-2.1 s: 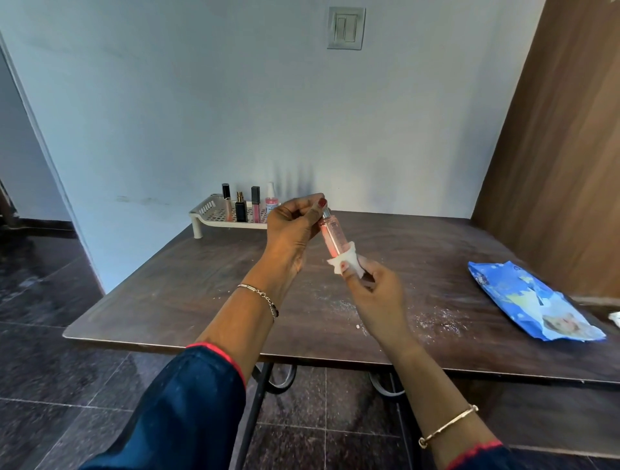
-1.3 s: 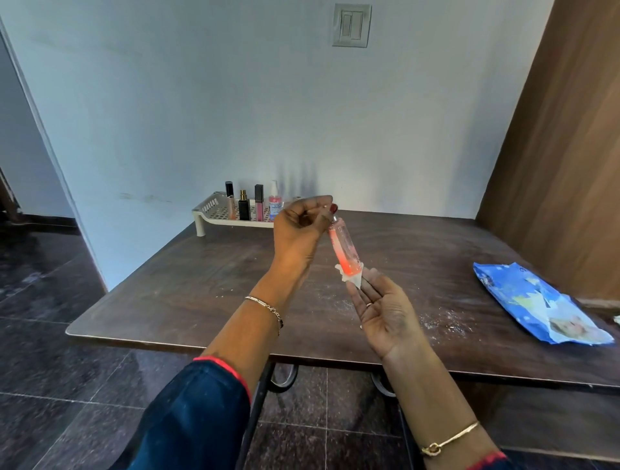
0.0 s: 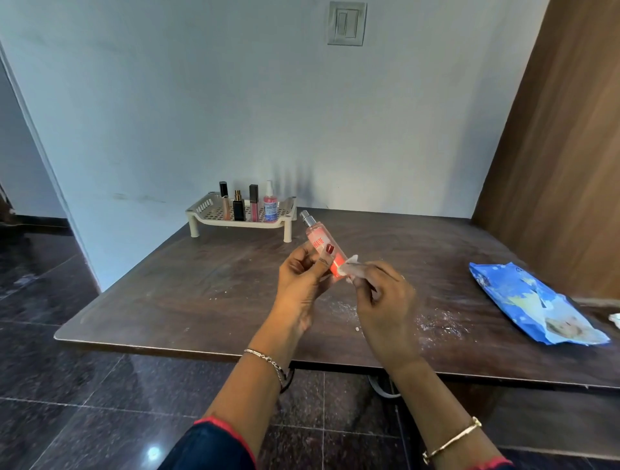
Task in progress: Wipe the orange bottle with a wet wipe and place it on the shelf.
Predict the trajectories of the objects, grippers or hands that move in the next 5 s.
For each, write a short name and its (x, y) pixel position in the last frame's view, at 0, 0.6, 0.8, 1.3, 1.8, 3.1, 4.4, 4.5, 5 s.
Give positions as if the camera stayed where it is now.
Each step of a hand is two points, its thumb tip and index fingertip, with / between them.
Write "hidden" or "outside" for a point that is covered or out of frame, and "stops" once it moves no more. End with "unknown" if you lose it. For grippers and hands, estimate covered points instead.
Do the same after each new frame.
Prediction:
orange spray bottle: (325, 246) (328, 262) (329, 261) (325, 263) (330, 268) (339, 271) (335, 275) stops
white wet wipe: (350, 266) (339, 279) (336, 281) (334, 269) (334, 247) (341, 252) (351, 258) (352, 257) (333, 285)
left hand: (334, 252)/(332, 244) (327, 265)/(334, 250) (329, 259)/(338, 254) (320, 265)/(336, 256) (328, 261)/(344, 256) (334, 265)/(347, 254) (331, 263)/(349, 263) (330, 265)/(348, 264) (324, 260)/(348, 268)
right hand: (358, 276)/(346, 264) (345, 286)/(330, 273) (342, 284)/(328, 275) (343, 277)/(330, 263) (342, 252)/(333, 243) (347, 262)/(338, 251) (355, 265)/(345, 253) (354, 262)/(344, 250) (346, 294)/(333, 282)

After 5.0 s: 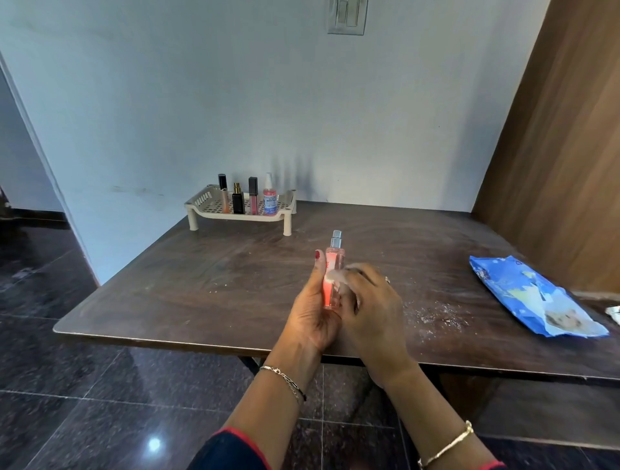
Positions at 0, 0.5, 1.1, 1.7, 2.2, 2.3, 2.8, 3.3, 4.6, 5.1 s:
orange spray bottle: (333, 269) (320, 267) (277, 245) (194, 189) (207, 189) (208, 189) (208, 184) (208, 184) hidden hidden
white wet wipe: (334, 277) (327, 286) (308, 264) (278, 236) (269, 233) (269, 234) (266, 231) (278, 211) outside outside
left hand: (325, 253)/(349, 260) (314, 253)/(338, 256) (280, 231)/(291, 232) (203, 186)/(191, 185) (214, 188)/(201, 183) (215, 188)/(201, 183) (217, 194)/(200, 183) (241, 198)/(231, 192) outside outside
right hand: (347, 287)/(335, 275) (336, 292)/(321, 286) (307, 263)/(301, 252) (278, 240)/(277, 231) (266, 239)/(267, 227) (266, 239)/(268, 228) (263, 234)/(266, 225) (279, 215)/(285, 209) outside outside

